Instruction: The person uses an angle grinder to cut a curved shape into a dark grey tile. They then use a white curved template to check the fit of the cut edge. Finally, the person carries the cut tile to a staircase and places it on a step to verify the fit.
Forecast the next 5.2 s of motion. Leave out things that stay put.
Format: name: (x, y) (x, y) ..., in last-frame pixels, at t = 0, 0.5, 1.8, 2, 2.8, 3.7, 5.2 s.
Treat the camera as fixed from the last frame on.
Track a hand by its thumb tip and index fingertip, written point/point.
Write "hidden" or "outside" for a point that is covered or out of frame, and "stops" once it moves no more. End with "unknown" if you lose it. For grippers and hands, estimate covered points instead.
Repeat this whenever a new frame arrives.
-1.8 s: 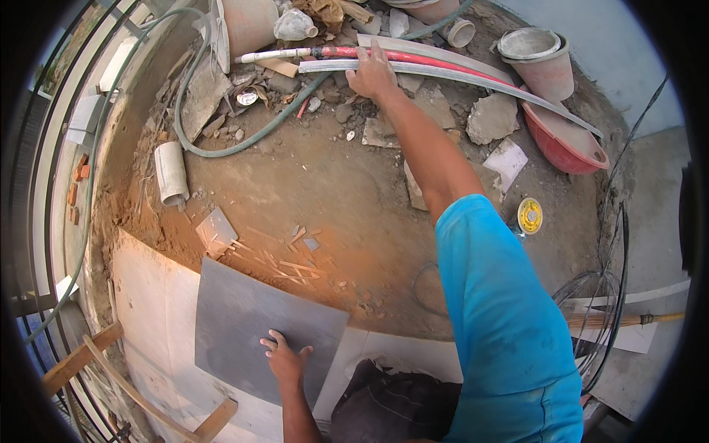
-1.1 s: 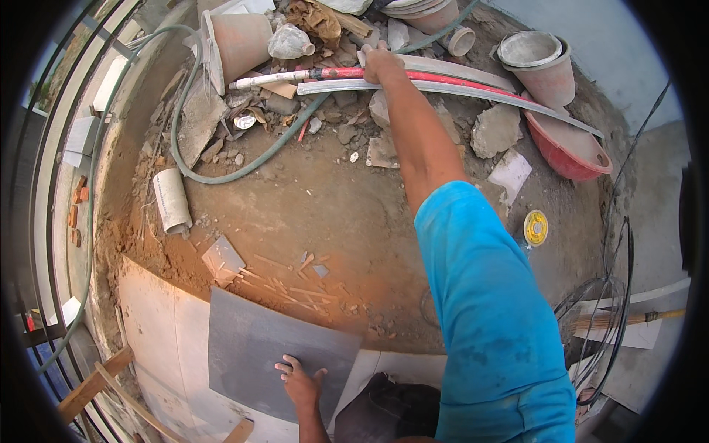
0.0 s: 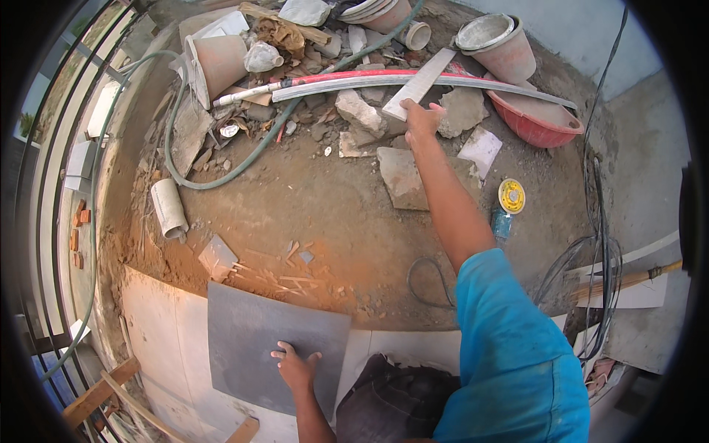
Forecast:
long white tile strip: (421, 82) (423, 110) (248, 316) (260, 333) (282, 302) (286, 291) (248, 330)
left hand: (321, 358)/(277, 343) (319, 355)/(276, 340) (239, 302)/(234, 288) (254, 324)/(245, 314) (325, 305)/(315, 304) (315, 293)/(314, 284) (299, 330)/(288, 308)
right hand: (406, 98)/(418, 99) (419, 136)/(410, 129) (382, 333)/(371, 308) (368, 349)/(368, 320) (356, 324)/(368, 314) (358, 315)/(370, 308) (404, 298)/(382, 264)

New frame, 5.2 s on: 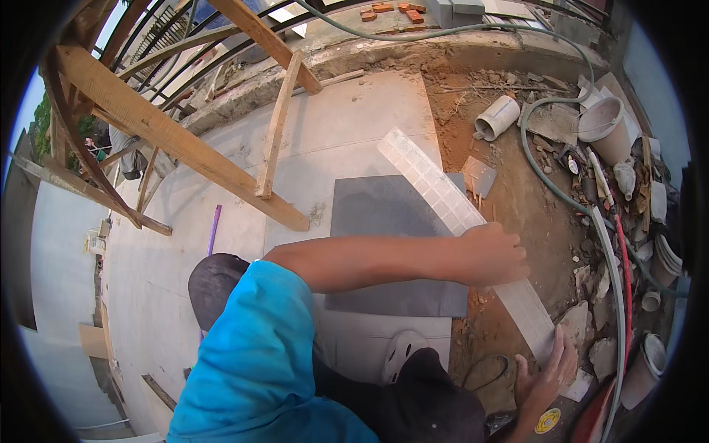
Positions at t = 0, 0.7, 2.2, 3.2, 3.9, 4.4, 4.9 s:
long white tile strip: (474, 227) (473, 245) (452, 249) (450, 264) (449, 265) (458, 257) (481, 228)
left hand: (493, 278)/(516, 266) (468, 211)/(444, 180) (462, 200)/(434, 178) (462, 176)/(445, 155) (460, 176)/(444, 155) (451, 154)/(438, 143) (376, 142)/(397, 138)
right hand: (527, 356)/(561, 332) (459, 348)/(483, 334) (440, 322)/(465, 310) (445, 319)/(467, 311) (456, 320)/(461, 317) (458, 332)/(467, 333) (513, 296)/(531, 303)

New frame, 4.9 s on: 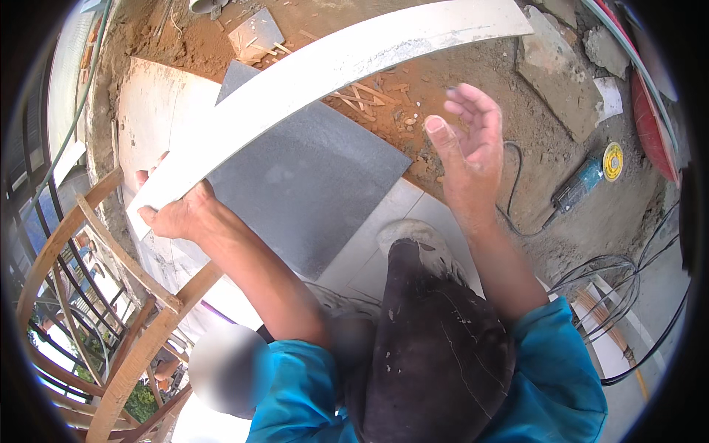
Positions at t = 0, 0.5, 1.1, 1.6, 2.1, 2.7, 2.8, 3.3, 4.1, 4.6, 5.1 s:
long white tile strip: (316, 72) (462, 56) (312, 140) (333, 140) (329, 133) (322, 129) (320, 128) (324, 128) stops
left hand: (141, 199)/(143, 169) (386, 222)/(392, 211) (223, 69)/(205, 83) (230, 58)/(213, 82) (230, 56)/(210, 79) (230, 57)/(207, 82) stops
right hand: (427, 119)/(467, 89) (436, 50)/(441, 10) (404, 197)/(408, 174) (418, 180)/(418, 162) (418, 174)/(416, 161) stops

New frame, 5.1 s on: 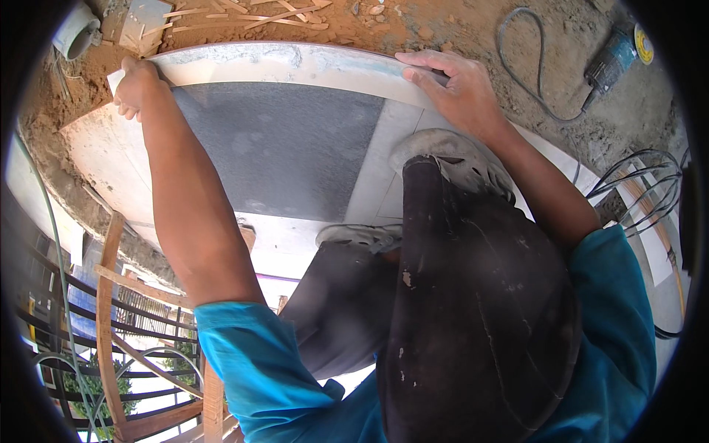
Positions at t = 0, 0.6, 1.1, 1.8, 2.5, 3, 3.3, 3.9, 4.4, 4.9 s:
long white tile strip: (282, 63) (287, 63) (266, 63) (279, 64) (293, 64) outside hidden hidden hidden hidden
teal angle grinder with yellow disc: (615, 59) (615, 59) (615, 59) (615, 59) (615, 59) (615, 59) (615, 59) (617, 52) (620, 65) (578, 13)
left hand: (132, 61)/(127, 96) (169, 56)/(133, 85) (214, 67)/(185, 43) (203, 62)/(203, 39) (201, 59)/(199, 25) (181, 131)/(142, 129) (219, 160)/(187, 157) (235, 163)/(231, 164) (519, 118)/(499, 93) (560, 140)/(506, 73)
right hand: (412, 73)/(403, 57) (416, 72)/(410, 55) (420, 68)/(412, 57) (417, 68)/(409, 57) (405, 100)/(413, 53) (475, 41)/(492, 2) unknown

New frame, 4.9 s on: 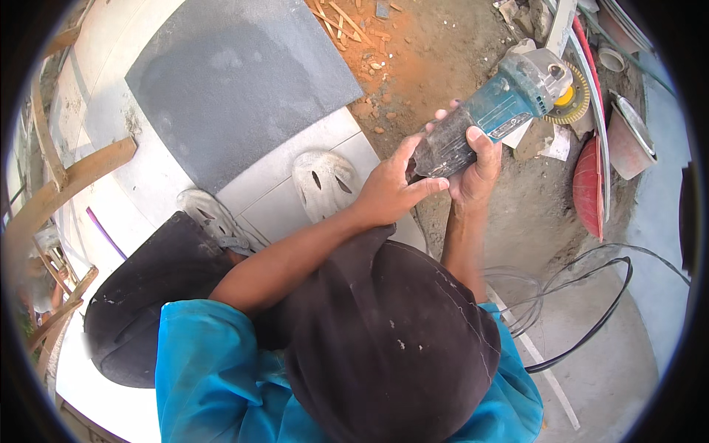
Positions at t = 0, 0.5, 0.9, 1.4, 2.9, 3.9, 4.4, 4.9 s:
teal angle grinder with yellow disc: (494, 111) (465, 88) (437, 84) (328, 98) stops
left hand: (445, 186)/(425, 140) (413, 147)/(394, 137) (384, 115)/(363, 118) (356, 100)/(338, 88) (347, 94)/(336, 94) stops
right hand: (467, 129)/(470, 103) (428, 91)/(444, 82) (407, 107)/(435, 83) (346, 152)/(365, 119) (341, 147)/(360, 110) stops

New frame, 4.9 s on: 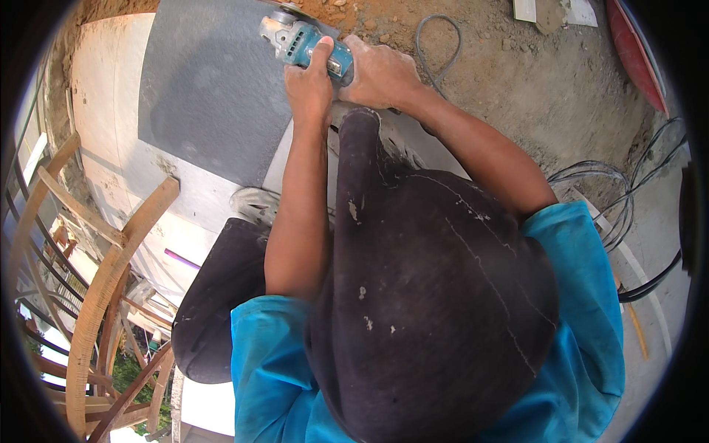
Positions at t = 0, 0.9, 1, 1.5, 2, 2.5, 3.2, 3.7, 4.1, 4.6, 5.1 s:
teal angle grinder with yellow disc: (315, 51) (319, 55) (318, 52) (322, 52) (324, 54) (327, 54) (333, 56) (335, 58) (336, 58) stops
left hand: (327, 43)/(318, 50) (332, 47)/(320, 53) (333, 44)/(321, 51) (336, 46)/(322, 53) (339, 46)/(323, 56) (342, 47)/(325, 63) (347, 49)/(328, 61) (349, 50)/(328, 63) (350, 52)/(328, 62) stops
right hand: (349, 91)/(351, 45) (353, 97)/(356, 46) (354, 95)/(357, 45) (357, 92)/(361, 53) (357, 96)/(361, 48) (362, 95)/(367, 56) (364, 97)/(372, 59) (365, 99)/(373, 61) (364, 100)/(375, 62) (362, 104)/(378, 66) (364, 105)/(378, 67)

